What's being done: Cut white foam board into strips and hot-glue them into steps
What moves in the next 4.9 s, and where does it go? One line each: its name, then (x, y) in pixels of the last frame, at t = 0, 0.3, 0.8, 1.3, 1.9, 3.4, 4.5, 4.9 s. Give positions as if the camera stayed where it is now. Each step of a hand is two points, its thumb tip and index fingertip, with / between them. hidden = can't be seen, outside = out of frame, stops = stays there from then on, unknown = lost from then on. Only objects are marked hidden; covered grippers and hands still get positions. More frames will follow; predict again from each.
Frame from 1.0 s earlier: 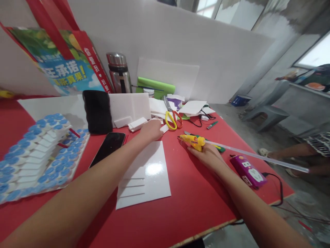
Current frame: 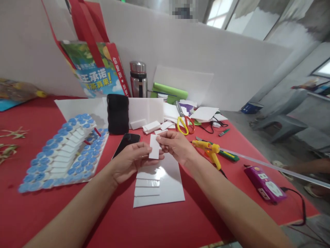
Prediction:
white foam strip: (155, 147) (149, 143) (143, 138) (144, 138) (151, 145) (147, 147) (161, 150) (145, 132)
white foam strip: (166, 125) (166, 125) (161, 128) (153, 131) (155, 141) (155, 148) (164, 131) (164, 131)
left hand: (156, 150)/(149, 152) (146, 143)/(152, 141) (141, 140)/(147, 136) (142, 139)/(148, 136) (151, 147)/(156, 145) (156, 148)/(154, 151) (159, 157)/(162, 149) (147, 135)/(146, 132)
right hand: (154, 137)/(158, 139) (151, 133)/(155, 139) (145, 130)/(157, 122) (153, 141)/(156, 117) (151, 159)/(150, 131) (155, 139)/(153, 139) (179, 157)/(183, 168) (218, 163)/(220, 157)

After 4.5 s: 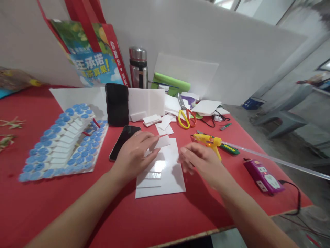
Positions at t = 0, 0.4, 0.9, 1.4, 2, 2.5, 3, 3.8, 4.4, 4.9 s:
yellow hot glue gun: (209, 141) (209, 141) (209, 141) (185, 135) (181, 138) (182, 138) (182, 138) (179, 139) (176, 143) (173, 146)
white foam strip: (161, 142) (146, 124) (142, 132) (143, 133) (150, 139) (151, 142) (152, 143) (151, 141) (149, 140) (148, 138)
left hand: (160, 149)/(163, 142) (148, 127)/(146, 124) (140, 134)/(144, 132) (141, 135)/(144, 132) (148, 140)/(152, 140) (150, 143)/(154, 143) (150, 144)/(154, 143) (150, 142)/(154, 142) (148, 140)/(152, 140) (147, 139)/(149, 138)
right hand: (181, 149)/(184, 160) (219, 156)/(220, 150) (203, 146)/(207, 156) (180, 139)/(176, 150) (177, 146)/(176, 158) (178, 146)/(176, 157) (178, 145)/(177, 158) (175, 147)/(177, 160) (172, 150)/(176, 167) (169, 154)/(174, 169)

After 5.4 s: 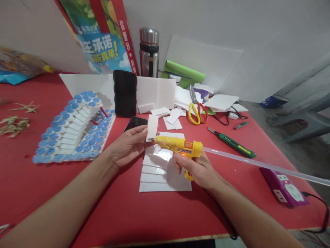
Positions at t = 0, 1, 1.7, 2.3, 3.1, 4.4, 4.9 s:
yellow hot glue gun: (179, 145) (197, 135) (195, 136) (192, 138) (184, 144) (180, 146) (203, 137)
white foam strip: (152, 129) (157, 134) (157, 136) (157, 134) (154, 131) (151, 127) (147, 123)
left hand: (152, 130)/(156, 128) (154, 135)/(159, 135) (155, 138)/(161, 136) (154, 136)/(159, 135) (152, 132)/(155, 131) (152, 129)/(154, 128) (143, 126)/(148, 122)
right hand: (174, 154)/(179, 168) (190, 142)/(187, 157) (188, 142)/(188, 157) (184, 145)/(187, 163) (176, 152)/(183, 169) (173, 155)/(182, 172) (193, 144)/(190, 156)

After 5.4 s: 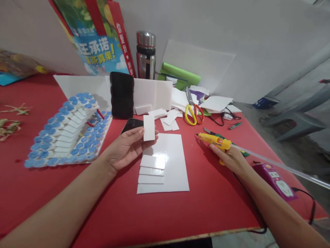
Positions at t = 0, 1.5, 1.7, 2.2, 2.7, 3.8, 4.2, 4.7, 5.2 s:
white foam strip: (149, 127) (162, 151) (161, 152) (157, 156) stops
left hand: (146, 129)/(151, 128) (157, 161)/(165, 147) (143, 141)/(145, 140) (147, 150)/(137, 164) (148, 150)/(139, 161) (149, 152)/(141, 162) (152, 152)/(142, 163) (152, 154)/(142, 163) (151, 155)/(142, 163)
right hand: (210, 145)/(208, 146) (169, 160)/(170, 153) (172, 159)/(172, 153) (165, 163)/(167, 156) (164, 164)/(166, 157) (164, 165)/(166, 157) (167, 158)/(169, 151) (165, 158)/(172, 166) (163, 160)/(170, 165)

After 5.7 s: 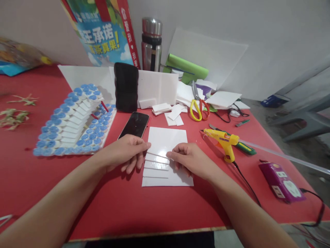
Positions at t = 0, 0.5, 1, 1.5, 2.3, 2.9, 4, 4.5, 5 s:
white foam strip: (159, 152) (159, 152) (159, 152) (159, 152) (159, 153) (159, 152) (161, 153) (171, 144) (171, 144)
left hand: (155, 145)/(144, 156) (156, 149)/(144, 156) (155, 149)/(145, 156) (152, 147)/(144, 157) (155, 148)/(144, 157) (154, 148)/(145, 156) (159, 154)/(146, 155) (155, 146)/(144, 146) (146, 181)/(137, 163)
right hand: (167, 154)/(173, 160) (166, 154)/(173, 160) (166, 154)/(173, 160) (169, 151)/(174, 161) (166, 154)/(172, 159) (166, 154)/(172, 160) (167, 153)/(173, 160) (175, 142)/(177, 150) (181, 138)/(179, 130)

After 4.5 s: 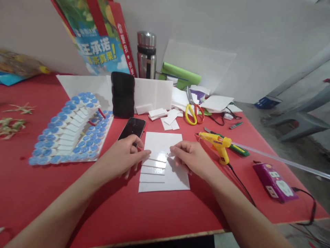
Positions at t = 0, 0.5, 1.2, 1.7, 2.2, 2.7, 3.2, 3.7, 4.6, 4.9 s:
white foam base board with steps: (164, 161) (163, 162) (175, 177) (168, 164) (157, 166) (156, 166) (162, 170) (163, 158) stops
black smartphone: (131, 132) (131, 132) (131, 132) (124, 132) (129, 131) (130, 129) (129, 129) (121, 130) (119, 141) (119, 141)
tiny red stick piece: hidden hidden hidden hidden hidden (147, 128) (147, 128) (147, 128) (166, 149) (173, 157)
left hand: (151, 150)/(141, 151) (144, 186)/(135, 168) (146, 161)/(143, 162) (158, 132)/(159, 124) (126, 141)/(116, 124) (125, 139)/(119, 125) (131, 137)/(121, 123) (128, 138)/(118, 123) (144, 122)/(142, 124) (169, 157)/(164, 157)
right hand: (171, 146)/(174, 154) (178, 142)/(175, 134) (198, 171)/(202, 162) (182, 193)/(182, 198) (173, 188)/(177, 166) (164, 191)/(176, 171) (165, 196)/(183, 189) (163, 183)/(179, 174) (163, 181)/(177, 173) (183, 147)/(180, 148)

